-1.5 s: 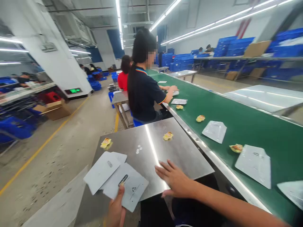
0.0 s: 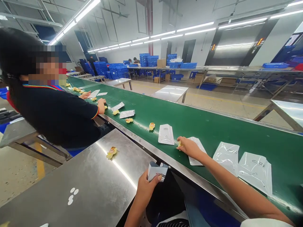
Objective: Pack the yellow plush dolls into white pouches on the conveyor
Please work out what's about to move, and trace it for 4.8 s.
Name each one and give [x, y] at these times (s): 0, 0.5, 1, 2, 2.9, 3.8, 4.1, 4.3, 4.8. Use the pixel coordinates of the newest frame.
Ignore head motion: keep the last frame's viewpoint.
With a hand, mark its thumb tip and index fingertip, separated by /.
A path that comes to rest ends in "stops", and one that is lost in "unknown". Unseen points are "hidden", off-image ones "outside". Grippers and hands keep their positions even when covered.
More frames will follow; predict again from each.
white pouch: [157, 172] [166, 170] [164, 174] [159, 175] [177, 165] [198, 133] [208, 128] stops
yellow plush doll: [179, 144] [168, 157] [166, 167] [158, 164] [179, 161] hidden hidden hidden hidden
yellow plush doll: [151, 127] [151, 127] [151, 127] [151, 127] [151, 127] [207, 134] [203, 135] hidden hidden
yellow plush doll: [129, 120] [129, 120] [129, 120] [129, 120] [129, 120] [129, 120] [129, 120] [169, 144] [145, 147]
yellow plush doll: [116, 112] [116, 112] [116, 112] [116, 112] [116, 112] [116, 112] [116, 112] [155, 121] [138, 131]
left hand: [161, 174]/[159, 171] [170, 173]/[168, 170] [170, 176]/[166, 178] [168, 173]/[167, 168] [172, 181]/[168, 176] [179, 135]/[180, 137] unknown
right hand: [178, 148]/[178, 142] [170, 164]/[162, 157] [159, 151]/[164, 158] [165, 167]/[160, 158] [177, 174]/[171, 167] [200, 136]/[198, 136] [193, 134]/[191, 134] [175, 144]/[171, 137] [146, 152]/[144, 145]

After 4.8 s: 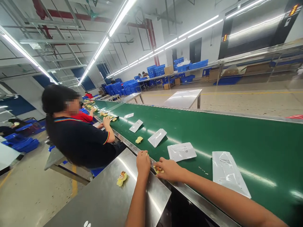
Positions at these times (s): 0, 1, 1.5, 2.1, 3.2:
yellow plush doll: [158, 169] [137, 170] stops
yellow plush doll: [146, 153] [121, 204] stops
left hand: [147, 156]/[148, 152] outside outside outside outside
right hand: [157, 177]/[155, 167] [130, 163]/[130, 159] outside outside outside

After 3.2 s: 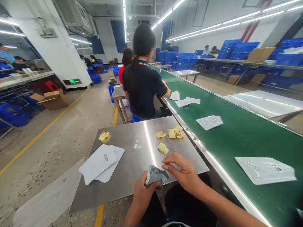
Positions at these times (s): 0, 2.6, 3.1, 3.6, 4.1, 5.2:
white pouch: [156, 175] [262, 157] [262, 157] [262, 157] [262, 157] hidden
white pouch: [193, 100] [210, 113] [222, 105] [177, 146] [180, 147] [226, 149]
right hand: [165, 168]/[162, 167] [207, 113]/[210, 110] [219, 105]/[222, 105] [182, 137]/[178, 135] [182, 125]/[179, 125] unknown

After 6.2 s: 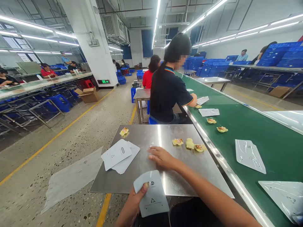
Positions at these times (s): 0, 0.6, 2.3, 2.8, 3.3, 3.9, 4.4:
white pouch: [151, 192] [150, 172] [236, 188] [260, 193] [296, 199] [296, 199] hidden
white pouch: [116, 154] [116, 154] [116, 154] [116, 154] [119, 155] [144, 185] hidden
yellow plush doll: [222, 129] [222, 129] [284, 193] hidden hidden hidden hidden
left hand: [146, 183]/[147, 181] [157, 174]/[153, 172] [242, 204]/[237, 190] [151, 155]/[142, 141] [127, 160]/[129, 150] [140, 177]/[139, 174] unknown
right hand: [149, 161]/[147, 156] [182, 196]/[175, 195] [246, 186]/[234, 185] unknown

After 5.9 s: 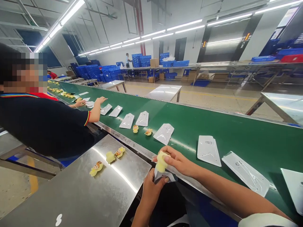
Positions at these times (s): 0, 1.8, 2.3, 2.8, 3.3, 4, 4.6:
white pouch: [163, 175] [202, 156] [215, 163] hidden hidden hidden hidden
yellow plush doll: [135, 129] [135, 129] [153, 141] [116, 163] stops
right hand: [166, 154]/[162, 154] [195, 138]/[201, 142] [149, 143]/[154, 137] [112, 170]/[114, 156] [91, 197]/[89, 185] outside outside/[93, 211]

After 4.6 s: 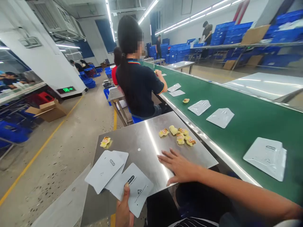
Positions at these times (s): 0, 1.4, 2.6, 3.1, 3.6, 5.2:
white pouch: [130, 188] [185, 158] [274, 171] outside stops
white pouch: [177, 93] [177, 93] [177, 93] [197, 104] [195, 107] [230, 172]
yellow plush doll: [186, 100] [186, 100] [186, 100] [186, 100] [186, 100] [246, 156]
left hand: [127, 182]/[125, 179] [184, 163]/[181, 163] [228, 170]/[220, 148] unknown
right hand: [169, 183]/[159, 160] [188, 145]/[190, 141] [251, 152]/[255, 160] [199, 112]/[201, 109] [192, 112]/[194, 112] [234, 169]/[219, 158]

